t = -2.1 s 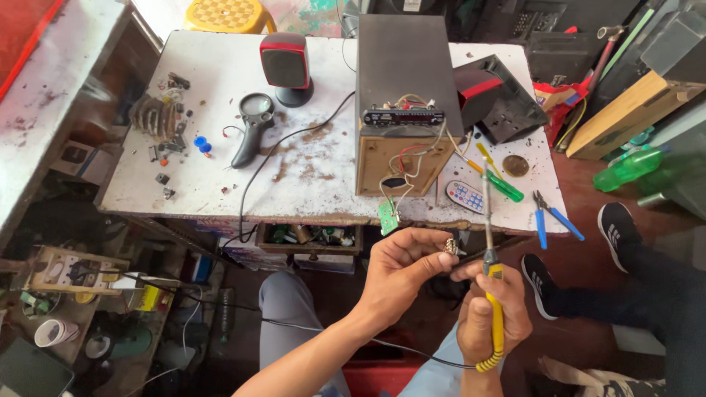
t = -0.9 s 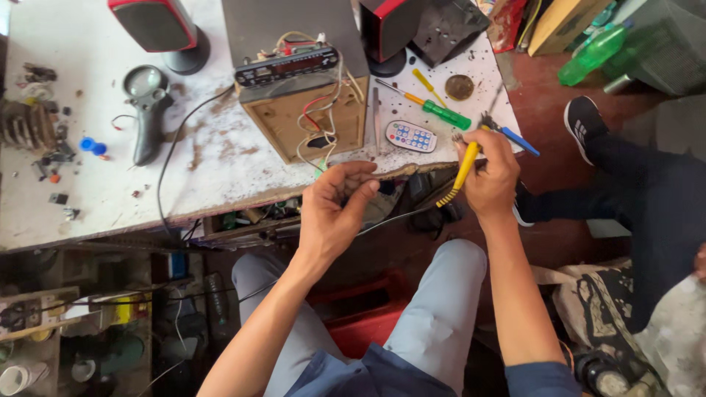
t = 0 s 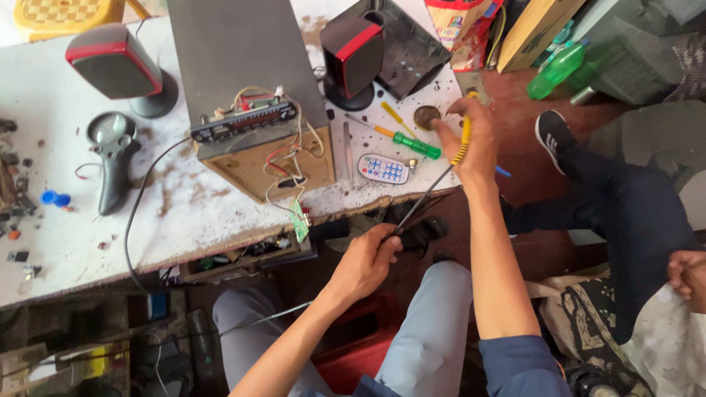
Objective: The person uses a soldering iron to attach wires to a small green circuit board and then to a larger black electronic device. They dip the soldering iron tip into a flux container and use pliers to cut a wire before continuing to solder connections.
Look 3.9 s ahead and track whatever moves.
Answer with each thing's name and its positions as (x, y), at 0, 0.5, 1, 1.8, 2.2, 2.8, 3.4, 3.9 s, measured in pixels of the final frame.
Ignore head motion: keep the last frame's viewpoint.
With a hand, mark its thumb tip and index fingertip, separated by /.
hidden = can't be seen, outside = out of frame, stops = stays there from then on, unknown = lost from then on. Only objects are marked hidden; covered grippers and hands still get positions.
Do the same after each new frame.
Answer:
yellow soldering iron: (467, 127) (491, 123) (469, 168) (447, 173) (443, 171) (471, 169) (460, 139) (437, 178)
round flux tin: (427, 117) (454, 112) (409, 168) (391, 167) (386, 164) (424, 158) (434, 134) (423, 159)
left hand: (396, 241)/(398, 234) (342, 220)/(338, 207) (372, 168)/(372, 166) (381, 177)/(376, 162) (386, 180)/(382, 163) (373, 177)/(373, 168) (361, 193)/(362, 180) (363, 178)/(361, 171)
right hand: (438, 122)/(454, 113) (444, 131)/(469, 114) (400, 186)/(445, 166) (380, 184)/(425, 176) (379, 184)/(420, 177) (412, 168)/(450, 162) (441, 134)/(451, 125) (400, 185)/(419, 182)

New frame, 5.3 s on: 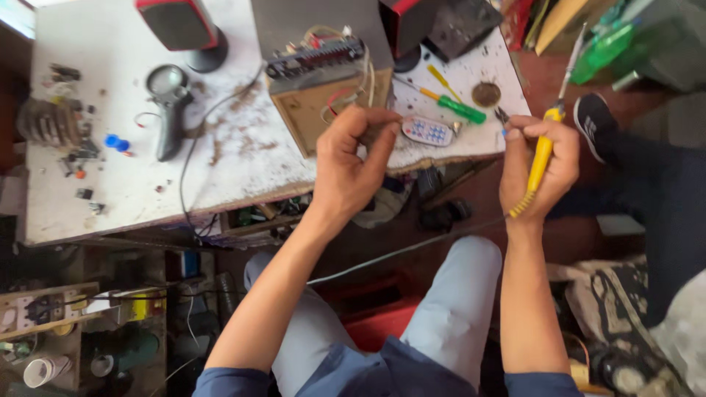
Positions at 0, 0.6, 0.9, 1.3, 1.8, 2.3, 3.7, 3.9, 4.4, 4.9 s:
yellow soldering iron: (546, 141) (472, 135) (499, 119) (501, 118) (495, 126) (493, 126) (477, 139) (476, 135) (503, 138) (506, 153)
small metal potentiometer: (457, 127) (456, 127) (452, 122) (444, 115) (439, 122) (442, 119) (439, 111) (436, 111) (430, 107) (425, 110)
left hand: (393, 127)/(393, 120) (411, 123)/(407, 118) (417, 130)/(417, 128) (417, 125)/(418, 125) (415, 124)/(415, 126) (417, 124)/(416, 122) (423, 128)/(420, 124) (421, 129)/(421, 124) (411, 119)/(408, 115) (409, 117)/(404, 115)
right hand: (514, 128)/(528, 131) (460, 129)/(463, 122) (457, 127)/(488, 114) (455, 121)/(491, 109) (444, 126)/(476, 116) (447, 123)/(466, 109) (443, 135)/(454, 126) (444, 133)/(451, 126) (467, 135)/(482, 124) (486, 157)/(493, 127)

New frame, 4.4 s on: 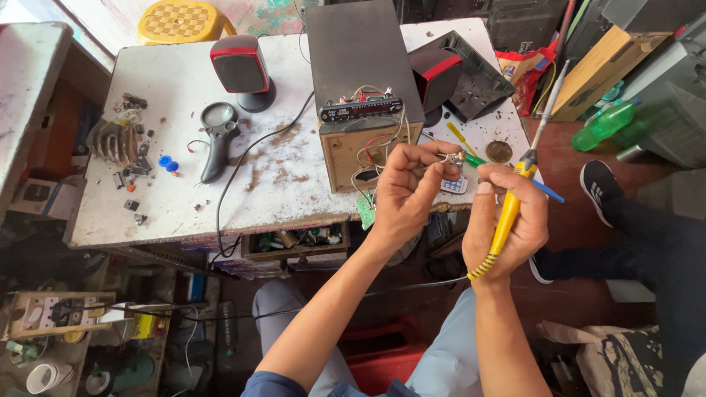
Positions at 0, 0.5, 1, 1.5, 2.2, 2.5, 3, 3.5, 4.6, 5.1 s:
yellow soldering iron: (517, 190) (520, 202) (560, 247) (518, 277) (518, 275) (516, 273) (511, 274) (514, 276) (512, 271) (531, 271)
right hand: (485, 185)/(499, 176) (502, 204)/(509, 179) (574, 264)/(568, 241) (522, 277)/(525, 264) (528, 276)/(525, 258) (526, 276)/(523, 258) (516, 273)/(516, 259) (520, 275)/(522, 260) (519, 271)/(517, 258) (541, 275)/(540, 261)

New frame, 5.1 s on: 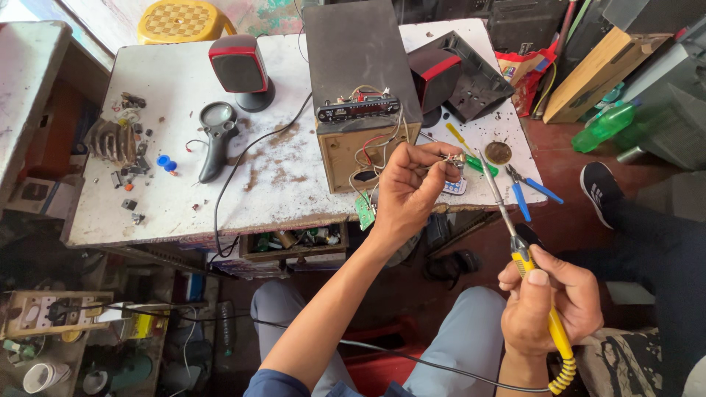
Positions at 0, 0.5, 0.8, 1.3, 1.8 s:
yellow soldering iron: (527, 267) (539, 232) (528, 196) (497, 161) (500, 156)
right hand: (538, 271)/(537, 257) (543, 244)/(553, 223) (510, 188)/(508, 178) (463, 165)/(487, 139) (466, 159)/(489, 137)

